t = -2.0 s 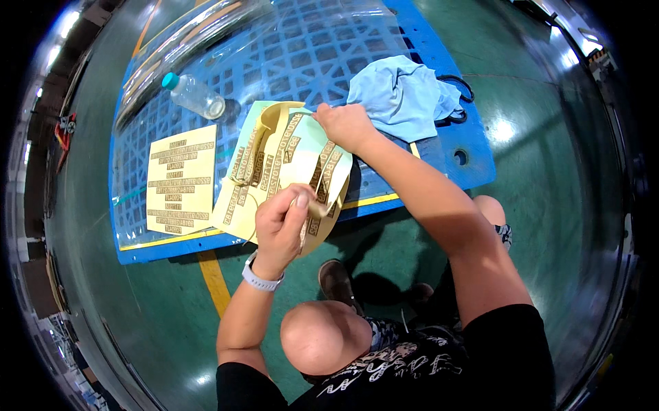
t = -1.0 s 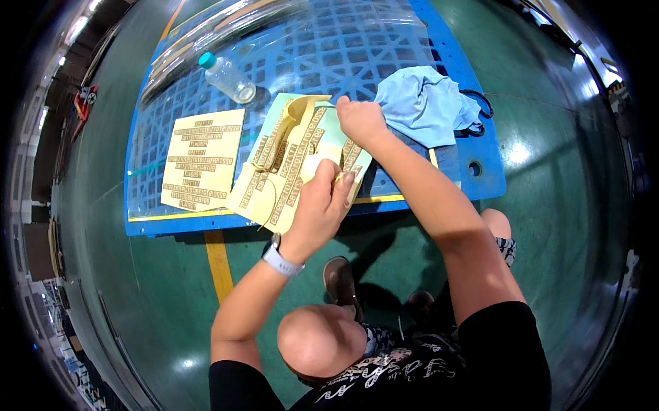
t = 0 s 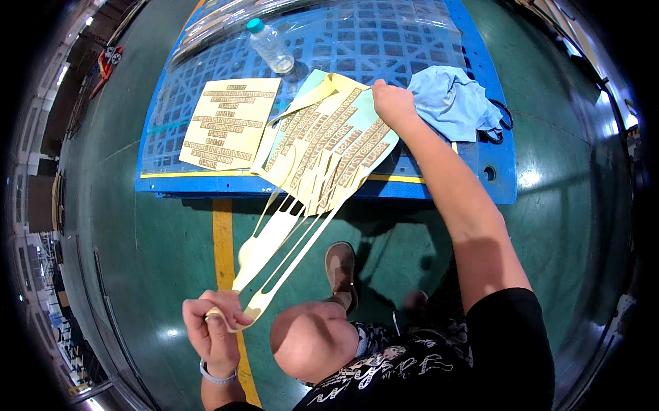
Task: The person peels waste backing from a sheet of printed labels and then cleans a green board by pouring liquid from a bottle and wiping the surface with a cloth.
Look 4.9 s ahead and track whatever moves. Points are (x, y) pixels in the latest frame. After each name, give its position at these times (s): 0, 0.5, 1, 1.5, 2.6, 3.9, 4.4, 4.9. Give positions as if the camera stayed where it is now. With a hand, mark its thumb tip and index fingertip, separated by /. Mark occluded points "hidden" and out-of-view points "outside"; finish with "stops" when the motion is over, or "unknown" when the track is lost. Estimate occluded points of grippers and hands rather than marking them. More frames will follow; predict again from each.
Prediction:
yellow waste backing: (280, 226) (282, 225) (277, 228) (273, 221) (313, 175) (306, 197) (305, 168) (301, 186)
left hand: (213, 313)/(218, 315) (191, 312)/(201, 320) (176, 326)/(187, 334) (150, 304)/(161, 317) (359, 209)/(348, 208) (303, 205)/(302, 207) (330, 186)/(320, 181) (315, 211)/(304, 204)
right hand: (380, 94)/(381, 93) (380, 94)/(382, 92) (380, 95)/(381, 93) (379, 95)/(380, 94) (336, 140)/(338, 116) (327, 216)/(320, 223) (330, 132)/(334, 128) (323, 135)/(325, 127)

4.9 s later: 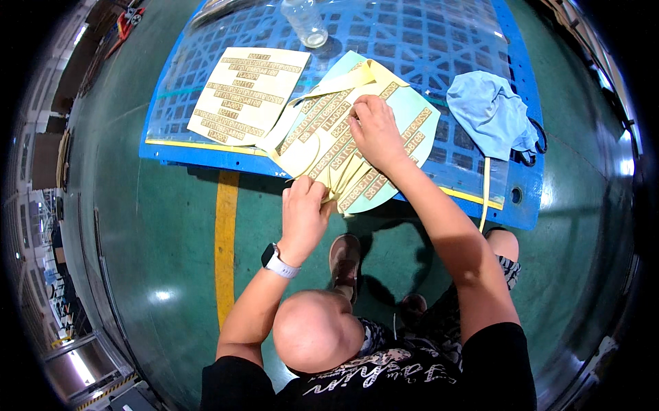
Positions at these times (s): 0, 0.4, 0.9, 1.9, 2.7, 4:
yellow waste backing: (319, 175) (336, 167) (310, 219) (284, 232) (309, 187) (327, 155)
left hand: (331, 204)/(320, 196) (342, 159)/(343, 161) (266, 254)/(266, 251) (168, 304)/(178, 309) (286, 188)/(281, 192) (368, 118)/(359, 94)
right hand: (351, 122)/(354, 114) (349, 123)/(351, 112) (348, 123)/(349, 112) (345, 123)/(345, 112) (348, 123)/(348, 114) (365, 93)/(354, 85)

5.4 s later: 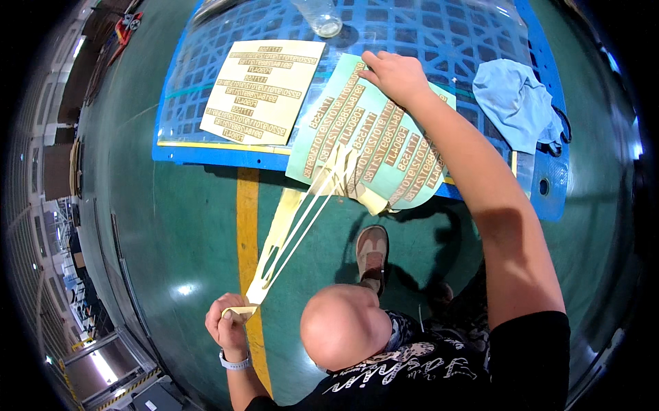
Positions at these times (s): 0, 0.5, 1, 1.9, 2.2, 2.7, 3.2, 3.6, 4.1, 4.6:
green sheet with printed labels: (369, 136) (367, 134) (371, 136) (370, 143) (364, 134) (367, 134) (367, 143) (366, 140) (370, 136) (430, 54)
yellow waste backing: (293, 226) (340, 181) (345, 190) (310, 255) (324, 230) (364, 199) (328, 237) (291, 301) (281, 279) (281, 279)
light blue cloth: (516, 105) (516, 105) (516, 105) (516, 105) (516, 105) (516, 105) (516, 105) (516, 105) (516, 105) (533, 83)
left hand: (230, 312)/(237, 318) (346, 190)/(331, 192) (350, 164)/(335, 159) (281, 301)/(281, 310) (304, 280)/(303, 279) (366, 192)/(351, 208) (326, 249)/(320, 265) (270, 325)/(264, 326) (331, 183)/(347, 163) (364, 9)/(363, 25)
right hand: (361, 72)/(368, 62) (360, 75)/(367, 65) (333, 106)/(334, 92) (327, 111)/(334, 87) (324, 110)/(331, 85) (329, 122)/(334, 95) (324, 121)/(331, 94) (324, 118)/(331, 94) (510, 108)/(517, 94) (543, 92)/(552, 86)

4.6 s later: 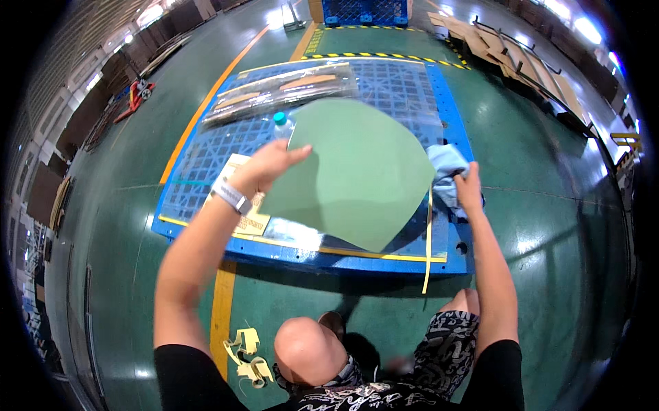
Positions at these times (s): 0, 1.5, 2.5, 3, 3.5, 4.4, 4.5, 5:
green sheet with printed labels: (350, 175) (353, 207) stops
clear bottle with teal cap: (281, 128) (314, 184) (316, 195) (327, 184) (326, 182) (323, 195) (325, 200) (330, 204)
light blue cloth: (447, 173) (390, 185) (418, 186) (419, 189) (419, 186) (401, 178) (400, 176) (391, 179)
left hand: (312, 151)/(313, 160) (309, 206)/(305, 175) (301, 209)/(305, 188) (307, 192)/(316, 174) (307, 190)/(315, 171) (302, 201)/(312, 182) (305, 206)/(315, 187) (309, 208)/(321, 189)
right hand: (454, 177)/(463, 169) (394, 171)/(393, 158) (425, 170)/(425, 159) (427, 173)/(427, 162) (426, 170)/(426, 159) (404, 168)/(404, 153) (402, 167)/(402, 152) unknown

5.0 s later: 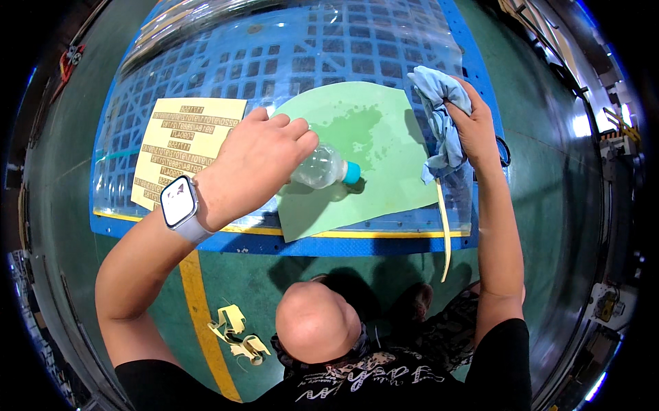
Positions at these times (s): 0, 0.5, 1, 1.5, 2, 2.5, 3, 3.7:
clear bottle with teal cap: (320, 166) (271, 33) (254, 55) stops
light blue cloth: (410, 121) (394, 122) (371, 139) (381, 101) (370, 147) (366, 167) (398, 194) (396, 201)
left hand: (284, 174)/(302, 143) (291, 61)/(256, 31) (270, 101)/(241, 87) (283, 183)/(283, 168) (282, 184)/(281, 168) (282, 184)/(282, 167) (279, 185)/(280, 167) (275, 185)/(277, 166)

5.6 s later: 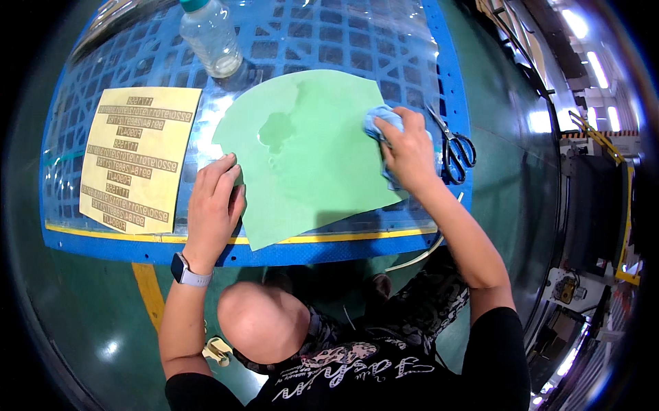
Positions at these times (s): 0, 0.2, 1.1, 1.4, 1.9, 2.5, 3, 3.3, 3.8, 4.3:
light blue cloth: (387, 134) (318, 148) (353, 99) (390, 85) (352, 82) (355, 89) (391, 142) (388, 116) (380, 152) (399, 160)
right hand: (376, 142)/(368, 122) (278, 155)/(268, 143) (314, 99)/(311, 88) (372, 86)/(371, 75) (325, 80)/(320, 70) (352, 91)/(346, 78) (388, 155)/(387, 139) (372, 135)/(363, 115) (368, 166)/(361, 146) (394, 171)/(391, 151)

